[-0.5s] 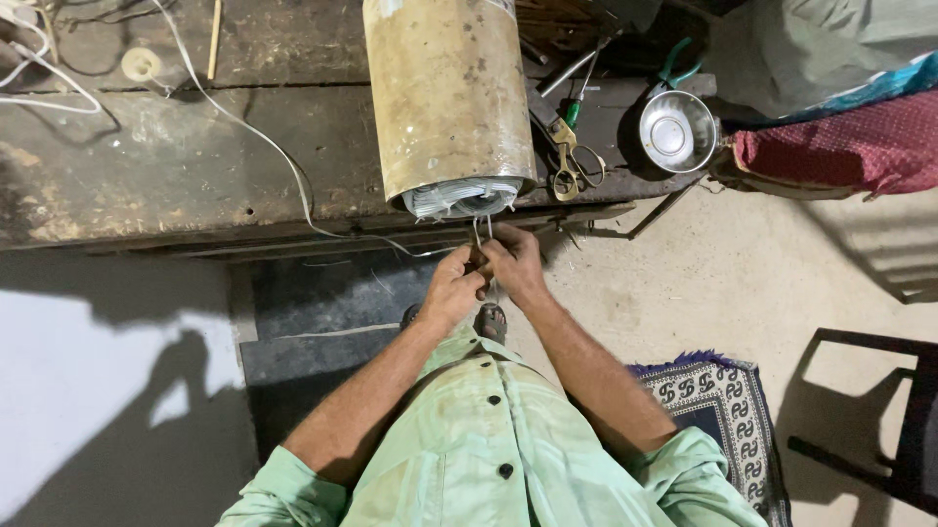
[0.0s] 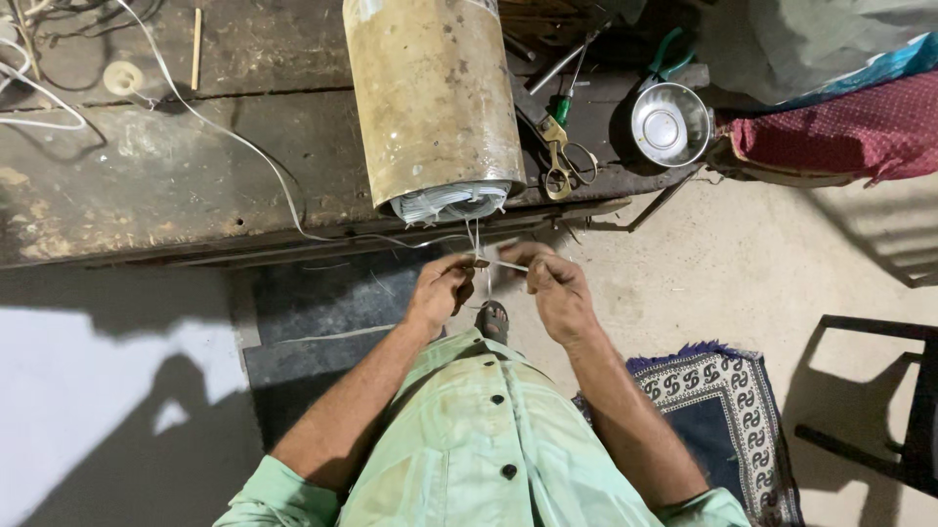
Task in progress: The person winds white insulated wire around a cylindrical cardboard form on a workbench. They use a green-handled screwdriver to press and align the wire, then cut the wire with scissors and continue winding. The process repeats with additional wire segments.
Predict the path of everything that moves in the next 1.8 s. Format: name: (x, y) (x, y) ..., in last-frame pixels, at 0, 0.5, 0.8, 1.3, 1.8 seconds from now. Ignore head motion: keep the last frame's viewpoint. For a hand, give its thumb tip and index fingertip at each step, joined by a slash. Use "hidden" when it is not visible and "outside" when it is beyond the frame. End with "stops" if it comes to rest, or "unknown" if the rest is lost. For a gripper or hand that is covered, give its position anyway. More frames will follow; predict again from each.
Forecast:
thin white wire: (490, 262) (470, 238) (472, 227) (477, 233) (470, 240)
left hand: (469, 270)/(482, 268) (455, 262)/(466, 265) (450, 257)/(461, 262) (452, 273)/(461, 272) (457, 252)/(469, 260)
right hand: (532, 267)/(529, 291) (481, 234)/(485, 251) (481, 241)/(492, 247) (497, 253)/(501, 249) (490, 253)/(479, 251)

